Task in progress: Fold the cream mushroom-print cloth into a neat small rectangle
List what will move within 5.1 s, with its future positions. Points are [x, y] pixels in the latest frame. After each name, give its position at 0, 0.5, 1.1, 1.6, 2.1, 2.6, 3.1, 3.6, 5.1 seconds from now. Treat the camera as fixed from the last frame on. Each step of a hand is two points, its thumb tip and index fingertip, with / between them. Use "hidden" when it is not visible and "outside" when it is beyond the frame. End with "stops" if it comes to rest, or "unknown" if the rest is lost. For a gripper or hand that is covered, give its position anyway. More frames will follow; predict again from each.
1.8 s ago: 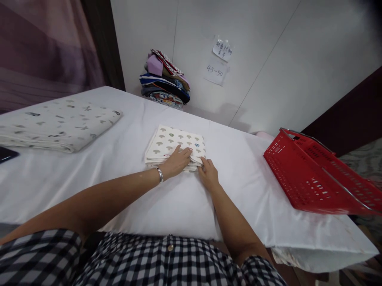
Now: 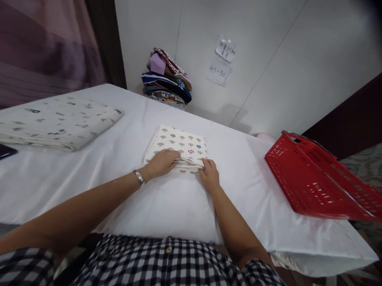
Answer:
left hand: [178, 162]/[180, 160] [170, 159]/[176, 160] [173, 165]/[177, 161] [169, 160]/[173, 162] [179, 167]/[180, 166] [184, 164]/[184, 164] [185, 162]/[183, 163] [178, 160]/[182, 162] [158, 161]/[162, 158]

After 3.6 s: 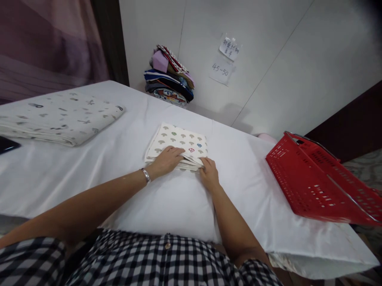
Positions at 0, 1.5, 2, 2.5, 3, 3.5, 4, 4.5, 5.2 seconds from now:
left hand: [179, 158]/[182, 160] [158, 158]/[162, 155] [153, 157]/[159, 157] [155, 159]/[154, 157] [170, 159]/[173, 156] [170, 150]/[172, 151] [165, 159]/[169, 152] [170, 153]/[171, 146] [160, 134]/[158, 138]
right hand: [203, 168]/[199, 158] [204, 169]/[199, 159] [203, 169]/[198, 159] [203, 169]/[199, 159] [200, 171]/[194, 163] [197, 172]/[195, 161] [199, 178]/[197, 164] [191, 173]/[191, 158] [192, 151]/[195, 144]

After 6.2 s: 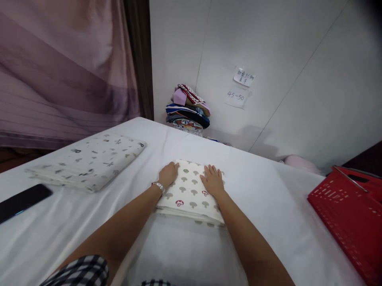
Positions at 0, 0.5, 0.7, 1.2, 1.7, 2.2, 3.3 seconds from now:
left hand: [178, 164]/[175, 168] [177, 163]/[175, 168] [177, 166]/[174, 171] [169, 182]/[169, 182] [171, 186]/[166, 184] [169, 189]/[168, 186] [167, 190]/[168, 188]
right hand: [202, 176]/[205, 167] [198, 179]/[200, 170] [197, 185]/[199, 175] [184, 220]/[186, 200] [218, 209]/[221, 198] [219, 201]/[220, 191] unknown

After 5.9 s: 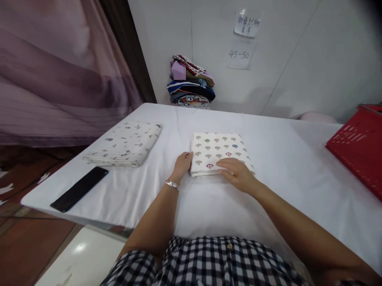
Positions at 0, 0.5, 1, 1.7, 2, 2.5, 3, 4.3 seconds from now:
cream mushroom-print cloth: [221, 153] [220, 154] [220, 154] [221, 156] [221, 156] [224, 157] [222, 155] [230, 163]
left hand: [192, 154]/[193, 157] [194, 153]/[193, 161] [194, 151]/[195, 159] [192, 163]/[193, 166] [191, 164]/[190, 162] [194, 165]/[192, 166] [197, 162]/[194, 166] [208, 165]/[204, 167]
right hand: [220, 171]/[214, 167] [198, 173]/[194, 168] [201, 168]/[196, 164] [199, 174]/[194, 171] [198, 175]/[194, 169] [206, 164]/[202, 158] [200, 175]/[195, 173] [254, 168]/[255, 155]

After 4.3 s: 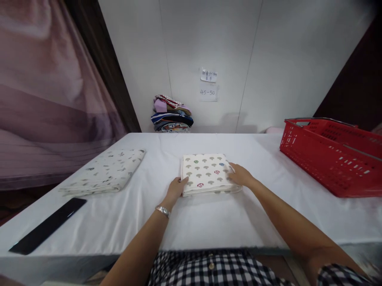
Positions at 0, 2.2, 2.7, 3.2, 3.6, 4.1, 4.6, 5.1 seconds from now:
cream mushroom-print cloth: [208, 173] [205, 175] [205, 177] [203, 178] [205, 176] [207, 174] [208, 174] [199, 168]
left hand: [188, 178]/[185, 181] [188, 177]/[191, 182] [188, 177]/[191, 183] [186, 180]/[188, 179] [186, 180]/[188, 178] [185, 179]/[188, 179] [186, 169]/[183, 172] [179, 161]/[181, 164]
right hand: [227, 175]/[227, 164] [182, 156]/[181, 157] [183, 157]/[184, 156] unknown

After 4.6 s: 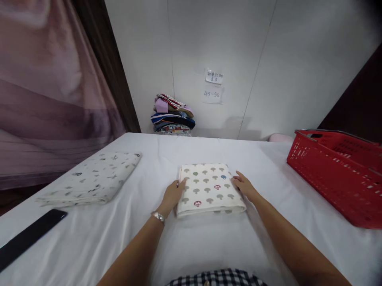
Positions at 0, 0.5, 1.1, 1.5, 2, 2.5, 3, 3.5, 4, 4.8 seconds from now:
cream mushroom-print cloth: [208, 188] [199, 180] [196, 179] [196, 181] [196, 181] [199, 179] [208, 184] [211, 178] stops
left hand: [184, 181]/[181, 183] [176, 171]/[179, 173] [176, 170]/[174, 173] [178, 164]/[175, 166] [174, 165]/[174, 168] [173, 177]/[170, 176] [187, 188]/[188, 188] [179, 175]/[182, 172] [179, 176]/[186, 171] [179, 174]/[180, 175]
right hand: [231, 178]/[235, 171] [219, 172]/[221, 163] [211, 170]/[211, 161] [198, 170]/[199, 162] [198, 170]/[198, 163] [222, 182]/[226, 173] [229, 173]/[226, 167] [205, 214]/[202, 199] [208, 211]/[204, 203] [209, 212]/[202, 206]

